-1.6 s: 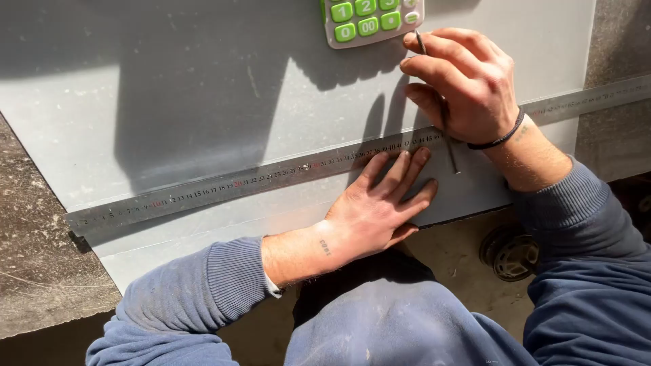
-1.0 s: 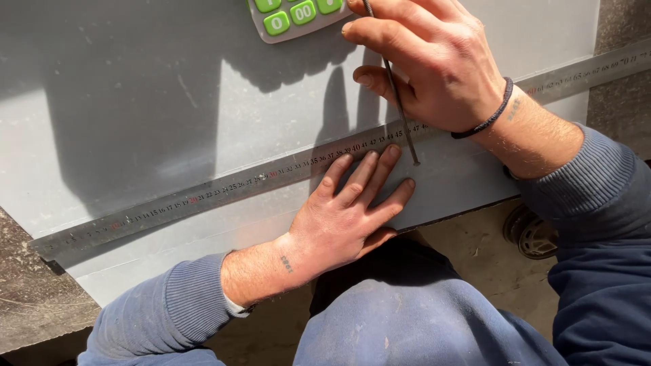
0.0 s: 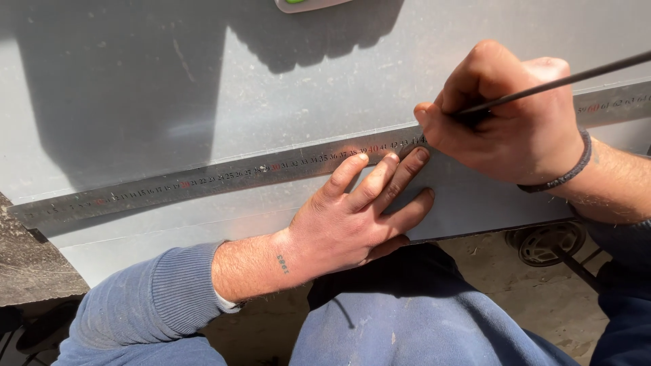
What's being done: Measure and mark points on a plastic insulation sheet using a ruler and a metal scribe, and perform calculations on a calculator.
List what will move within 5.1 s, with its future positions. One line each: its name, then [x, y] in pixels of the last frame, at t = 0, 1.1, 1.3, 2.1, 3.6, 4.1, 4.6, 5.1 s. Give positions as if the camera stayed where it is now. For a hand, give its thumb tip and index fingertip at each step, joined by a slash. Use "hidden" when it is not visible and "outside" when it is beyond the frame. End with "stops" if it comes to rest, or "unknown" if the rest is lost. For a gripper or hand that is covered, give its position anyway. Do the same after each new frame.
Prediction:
thin metal scribe: [544, 86] [526, 99] [528, 101] [528, 111] [551, 113] [560, 64] [567, 85] [565, 100]
left hand: [405, 226]/[422, 190] [404, 225]/[421, 188] [405, 224]/[421, 188] [405, 227]/[421, 190] [397, 244]/[421, 199] [396, 225]/[412, 191] stops
right hand: [425, 111]/[461, 102] [409, 107]/[446, 115] [408, 110]/[444, 117] [406, 109]/[443, 117] [450, 74]/[446, 62] [431, 106]/[469, 100] [439, 102]/[479, 106] [437, 105]/[480, 112]

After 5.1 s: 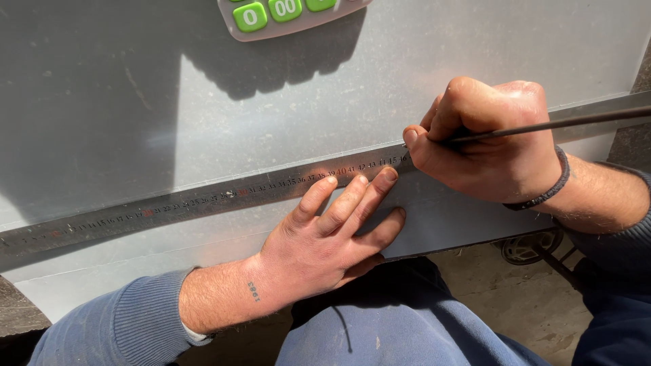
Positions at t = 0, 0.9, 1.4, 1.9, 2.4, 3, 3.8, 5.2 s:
thin metal scribe: [534, 127] [525, 123] [524, 124] [524, 130] [537, 125] [560, 96] [411, 159] [543, 119]
left hand: [378, 244]/[391, 209] [376, 243]/[388, 209] [374, 246]/[386, 212] [375, 248]/[388, 212] [379, 251]/[395, 215] [409, 277]/[434, 233] [423, 275]/[468, 239] [409, 244]/[438, 203]
right hand: [409, 129]/[451, 138] [404, 123]/[440, 131] [400, 123]/[438, 133] [400, 126]/[438, 136] [401, 132]/[442, 138] [426, 139]/[473, 139] [356, 138]/[344, 94] [409, 122]/[451, 125]

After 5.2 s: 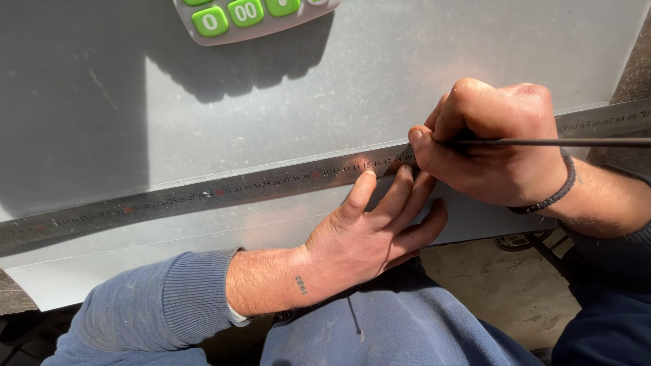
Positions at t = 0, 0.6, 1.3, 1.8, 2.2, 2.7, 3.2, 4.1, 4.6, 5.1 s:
thin metal scribe: [534, 142] [516, 150] [510, 148] [505, 147] [496, 147] [489, 146] [522, 147] [552, 133] [535, 141] [513, 139]
left hand: [404, 239]/[434, 205] [406, 238]/[430, 206] [407, 239]/[428, 205] [404, 239]/[429, 206] [402, 240]/[424, 206] [400, 234]/[428, 208] [401, 234]/[425, 204] [393, 235]/[419, 202] stops
right hand: [416, 131]/[453, 138] [411, 124]/[450, 134] [406, 125]/[447, 131] [410, 126]/[449, 132] [414, 132]/[448, 133] [416, 134]/[450, 133] [414, 130]/[453, 141] [413, 126]/[451, 134] [408, 125]/[447, 134] [396, 125]/[435, 136]

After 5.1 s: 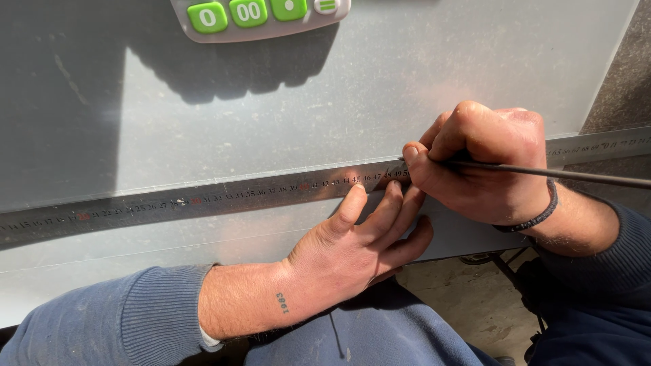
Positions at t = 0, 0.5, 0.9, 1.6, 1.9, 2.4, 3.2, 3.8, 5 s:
long steel ruler: [325, 182] [325, 182] [325, 182] [325, 182] [325, 182] [325, 182] [386, 193] [333, 225] [268, 239]
thin metal scribe: [529, 171] [524, 160] [528, 161] [528, 172] [530, 174] [533, 183] [514, 286] [229, 301] outside
left hand: [387, 253]/[416, 219] [387, 249]/[424, 217] [388, 250]/[426, 218] [390, 251]/[424, 219] [389, 252]/[424, 222] [392, 255]/[425, 223] [271, 329]/[222, 314] [180, 338]/[119, 323] [170, 330]/[169, 311]
right hand: [410, 144]/[451, 159] [409, 141]/[449, 154] [409, 138]/[450, 152] [406, 148]/[443, 161] [408, 148]/[446, 162] [412, 154]/[450, 166] [488, 262]/[526, 262] [189, 281]/[201, 287] outside

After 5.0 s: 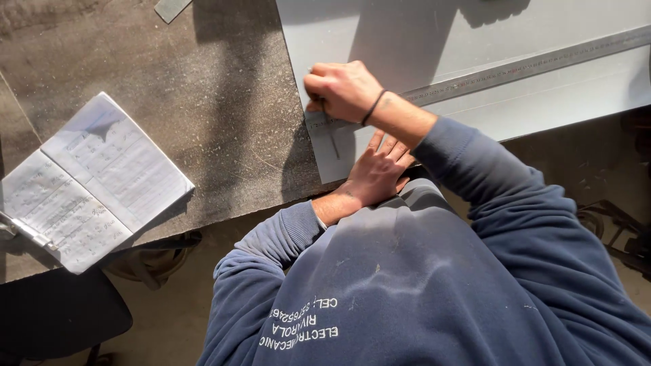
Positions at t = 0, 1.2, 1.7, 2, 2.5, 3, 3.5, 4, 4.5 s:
long steel ruler: [478, 79] [505, 73] [476, 101] [528, 84] [542, 77] [545, 88] [497, 87] [469, 88] [392, 138]
thin metal scribe: [327, 120] [320, 116] [489, 102] [420, 93] [436, 96] [428, 101] [487, 78] [505, 87] [444, 148]
left hand: [408, 177]/[416, 147] [410, 177]/[415, 151] [410, 188]/[433, 150] [408, 178]/[431, 144] [405, 175]/[429, 142] [404, 177]/[424, 147] [388, 166]/[398, 146] [353, 153]/[368, 138] [362, 163]/[384, 122]
right hand: [311, 106]/[324, 94] [298, 105]/[310, 90] [471, 84]/[495, 78] [405, 86]/[423, 72] [416, 91]/[428, 74] [416, 89]/[432, 77] [459, 67]/[492, 58] [497, 63]/[527, 62] [445, 127]/[457, 134]

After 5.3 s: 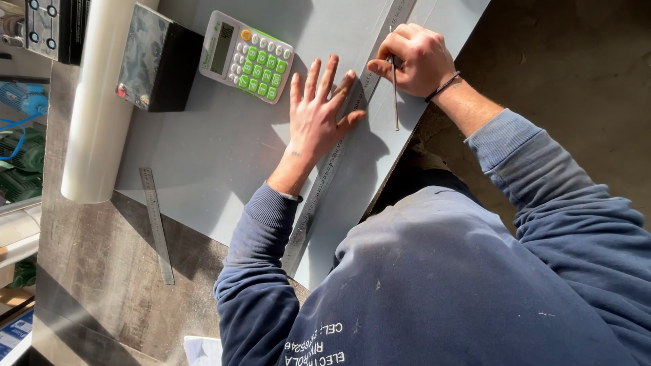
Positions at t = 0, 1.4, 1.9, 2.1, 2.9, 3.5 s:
long steel ruler: [354, 107] [364, 62] outside outside outside outside
thin metal scribe: [395, 81] [437, 16] outside outside outside outside
left hand: [366, 115]/[350, 73] [373, 72]/[353, 34] [384, 25]/outside [332, 96]/[324, 81] [333, 137]/[283, 144] [320, 146]/[299, 142]
right hand: [366, 66]/[390, 60] outside/[403, 6] outside outside outside outside

